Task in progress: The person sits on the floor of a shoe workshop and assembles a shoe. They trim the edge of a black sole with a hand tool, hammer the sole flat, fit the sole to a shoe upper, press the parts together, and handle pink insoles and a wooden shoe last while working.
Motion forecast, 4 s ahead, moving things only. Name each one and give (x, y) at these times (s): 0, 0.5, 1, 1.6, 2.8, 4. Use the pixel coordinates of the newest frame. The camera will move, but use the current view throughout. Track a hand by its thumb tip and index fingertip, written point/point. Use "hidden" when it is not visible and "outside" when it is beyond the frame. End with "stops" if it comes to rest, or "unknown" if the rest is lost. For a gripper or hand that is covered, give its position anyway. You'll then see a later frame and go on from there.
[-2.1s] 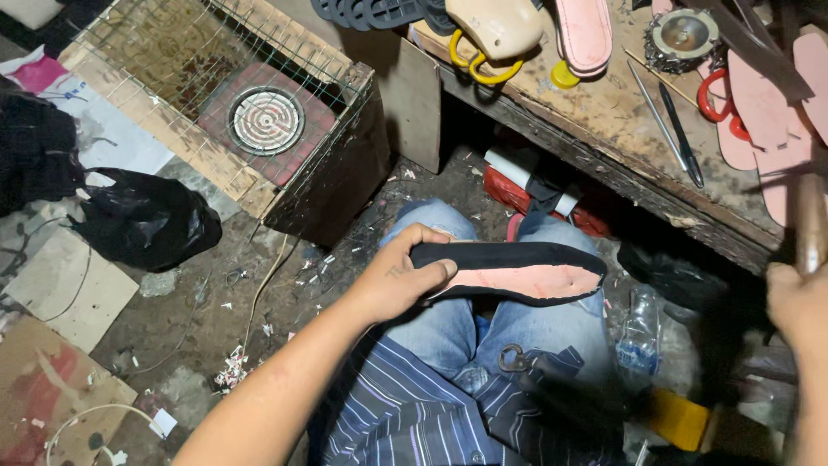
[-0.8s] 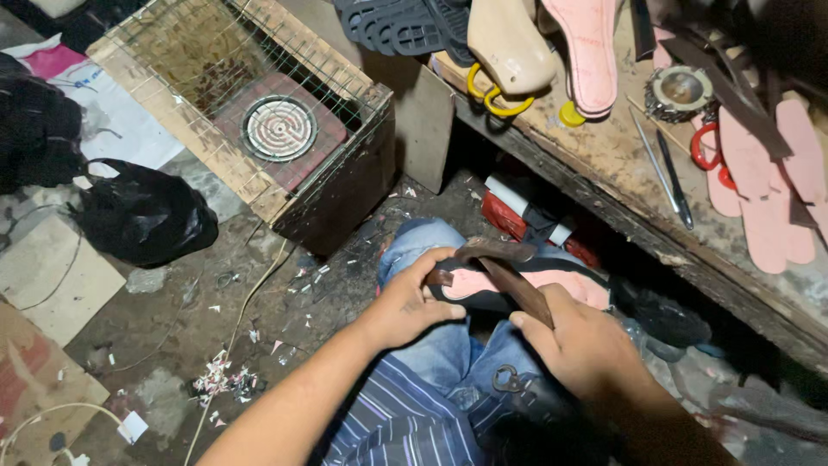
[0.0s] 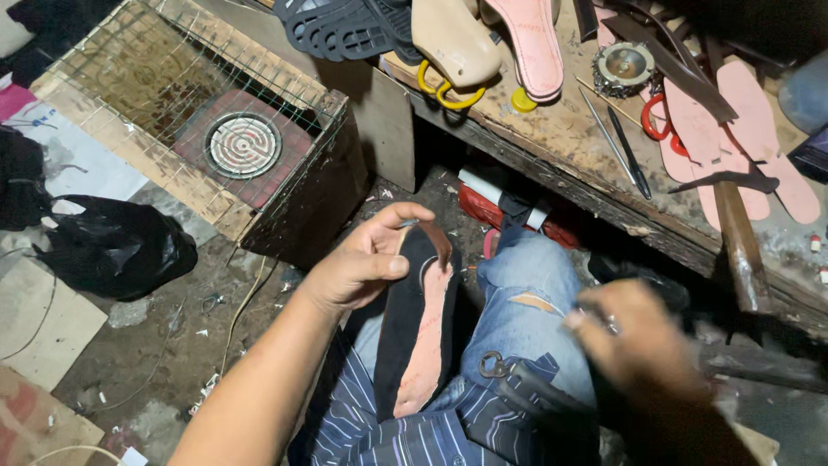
black shoe on wooden last with pink insole: (418, 321) (470, 307) (503, 322) (527, 294) (531, 267) (512, 346)
metal pincers: (528, 384) (622, 337) (594, 276) (566, 312) (561, 299) (535, 364)
left hand: (403, 265)/(433, 212) (499, 295)/(512, 214) (532, 315)/(551, 245) (539, 320)/(562, 269) (548, 290)/(563, 267) (511, 362)/(526, 319)
right hand: (579, 332)/(587, 308) (605, 346)/(593, 322) (566, 280)/(576, 268) (568, 335)/(577, 315) (564, 322)/(574, 311) (524, 389)/(534, 351)

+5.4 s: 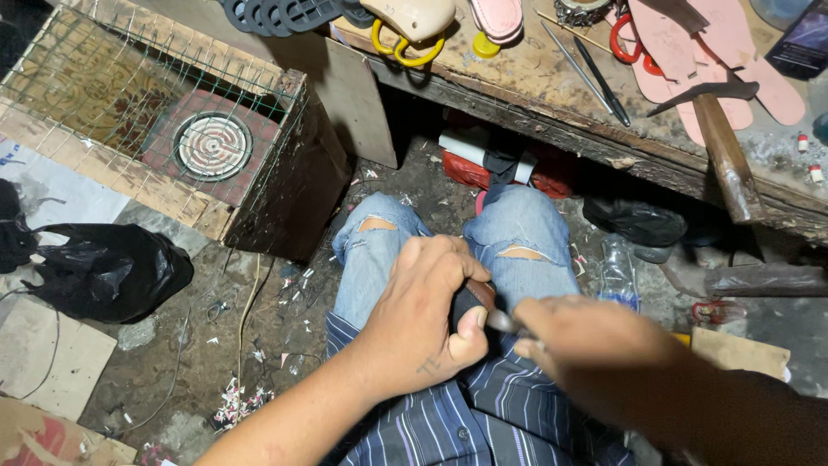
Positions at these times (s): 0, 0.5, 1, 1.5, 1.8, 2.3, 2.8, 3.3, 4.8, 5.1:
black shoe on wooden last with pink insole: (468, 304) (447, 290) (457, 289) (479, 272) (543, 231) (448, 229) (449, 228) (442, 223) (446, 229) (448, 229)
cobbler's hammer with wooden handle: (721, 142) (721, 142) (721, 142) (721, 142) (722, 130) (645, 245) (713, 274) (571, 251) (590, 262) (695, 250)
metal pincers: (510, 324) (496, 314) (500, 327) (547, 361) stops
left hand: (476, 319)/(477, 275) (456, 298)/(451, 258) (473, 297)/(462, 263) (489, 312)/(498, 235) (520, 263)/(572, 188) (510, 264)/(519, 198) (512, 265)/(503, 192) (518, 259)/(506, 183) (502, 266)/(473, 211) (542, 250)/(541, 175)
right hand: (525, 361)/(535, 337) (499, 353)/(478, 311) (489, 356)/(502, 322) (584, 310)/(595, 270) (702, 181)/(754, 146) (642, 287)/(637, 285) (614, 294)/(619, 301) (575, 292)/(589, 279) (603, 304)/(613, 298) (660, 291)/(679, 256)

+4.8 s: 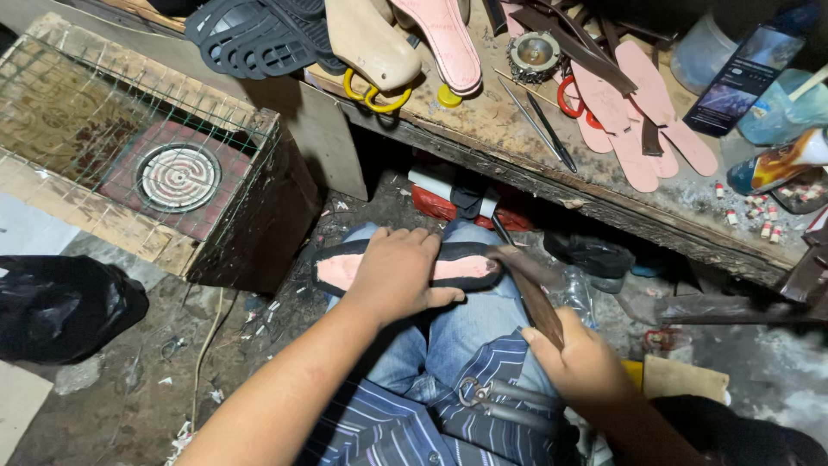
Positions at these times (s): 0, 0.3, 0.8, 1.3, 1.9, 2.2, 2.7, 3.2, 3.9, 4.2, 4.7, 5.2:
black shoe on wooden last with pink insole: (406, 268) (406, 270) (400, 279) (376, 289) (346, 313) (397, 249) (399, 268) (420, 268) (420, 261) (422, 259) (397, 238) (357, 241)
cobbler's hammer with wooden handle: (537, 300) (622, 297) (490, 312) (512, 282) (404, 268) (427, 255) (450, 280) (544, 296) (513, 296) (524, 300) (595, 249) (623, 165)
left hand: (458, 304)/(432, 251) (492, 290)/(489, 223) (434, 299)/(411, 218) (396, 322)/(376, 238) (285, 222)/(324, 231) (312, 208)/(343, 209) (320, 223)/(337, 237) (412, 276)/(374, 258) (412, 260)/(378, 249) (415, 262)/(376, 251) (367, 254)/(357, 249) (309, 252)/(350, 241)
right hand: (551, 339)/(560, 333) (594, 328)/(610, 297) (520, 332)/(529, 280) (548, 329)/(556, 268) (449, 300)/(448, 248) (470, 299)/(479, 280) (474, 323)/(485, 297) (542, 324)/(546, 295) (529, 327)/(534, 292) (538, 329)/(543, 305) (600, 290)/(617, 253) (605, 206)/(630, 185)

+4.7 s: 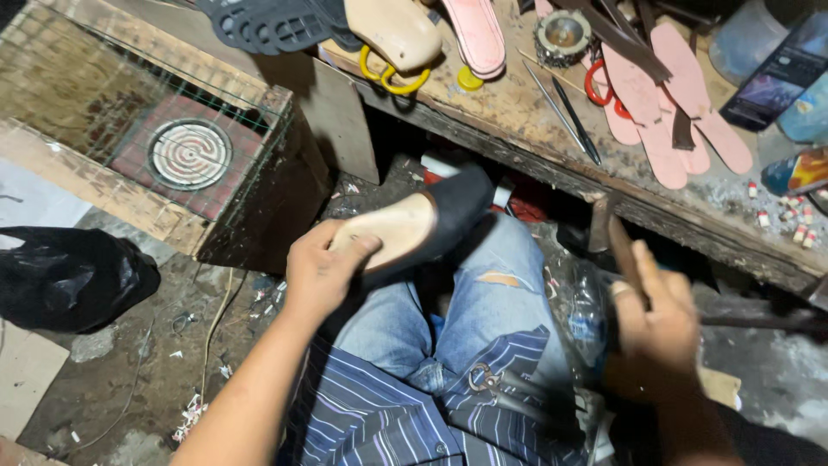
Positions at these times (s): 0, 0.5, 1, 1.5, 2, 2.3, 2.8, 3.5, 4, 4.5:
black shoe on wooden last with pink insole: (408, 227) (366, 229) (428, 254) (333, 274) (405, 260) (367, 270) (289, 236) (294, 239) (454, 242) (443, 245)
cobbler's hammer with wooden handle: (621, 249) (656, 158) (656, 171) (656, 171) (656, 171) (656, 171) (656, 171) (656, 171) (665, 172) (590, 278)
left hand: (376, 243)/(366, 236) (316, 239)/(359, 228) (354, 256)/(387, 245) (276, 213)/(328, 201) (287, 207)/(329, 184) (269, 224)/(312, 184) (188, 194)/(260, 165) (298, 243)/(289, 175) (470, 278)/(478, 212) (483, 273)/(492, 222)
right hand: (619, 291)/(641, 253) (630, 202)/(658, 180) (477, 332)/(429, 262) (477, 329)/(469, 292) (463, 326)/(438, 277) (476, 295)/(452, 298) (508, 330)/(513, 334) (510, 330)/(506, 329) (653, 223)/(696, 188) (582, 316)/(580, 298)

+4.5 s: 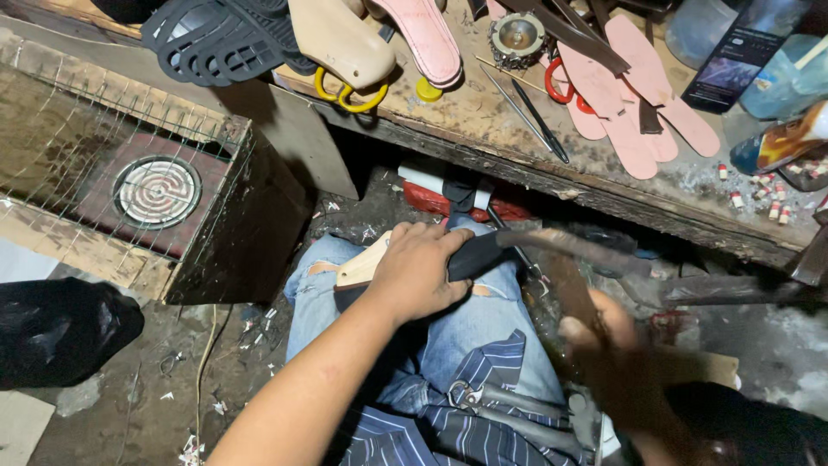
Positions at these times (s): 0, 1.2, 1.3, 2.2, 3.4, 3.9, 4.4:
black shoe on wooden last with pink insole: (420, 263) (443, 272) (432, 267) stops
cobbler's hammer with wooden handle: (569, 285) (555, 315) (548, 307) (515, 260) (526, 299) (565, 265) (568, 253)
left hand: (463, 287)/(468, 234) (421, 311)/(422, 249) (406, 297)/(408, 243) (410, 308)/(409, 241) (406, 306)/(405, 243) (410, 297)/(409, 242) (405, 320)/(408, 247)
right hand: (569, 321)/(566, 301) (564, 349)/(567, 310) (560, 343)/(565, 307) (528, 283)/(535, 238) (545, 332)/(552, 292) (570, 298)/(585, 260) (577, 294)/(592, 245)

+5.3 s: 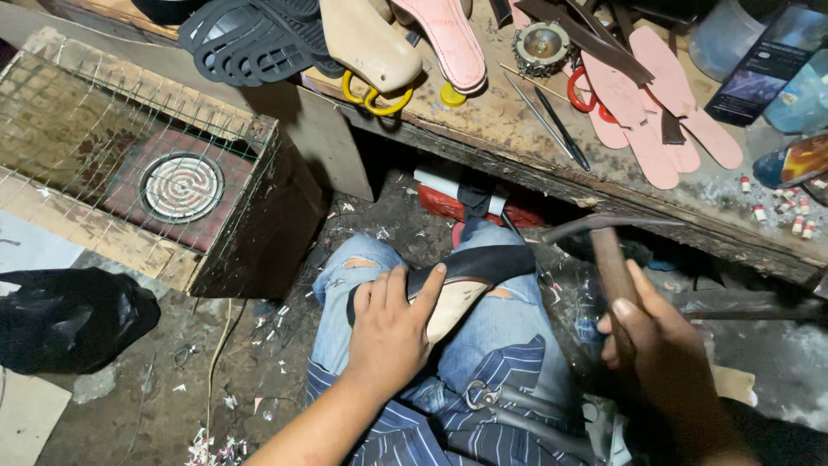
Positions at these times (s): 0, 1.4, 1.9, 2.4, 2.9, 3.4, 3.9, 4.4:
black shoe on wooden last with pink insole: (450, 287) (454, 275) (451, 262) (444, 252) (447, 248) (461, 293) (454, 293) (458, 266)
cobbler's hammer with wooden handle: (613, 269) (574, 263) (538, 298) (585, 279) (611, 277) (603, 294) (553, 285) (566, 278)
left hand: (428, 320)/(438, 265) (451, 271)/(409, 259) (451, 237)/(413, 229) (442, 226)/(404, 233) (442, 221)/(407, 231) (440, 332)/(416, 274) (419, 311)/(450, 271) (440, 301)/(443, 235)
right hand: (619, 300)/(626, 265) (572, 302)/(583, 255) (548, 337)/(556, 307) (591, 313)/(611, 275) (611, 310)/(606, 289) (610, 329)/(609, 295) (568, 328)/(587, 277) (569, 324)/(590, 276)

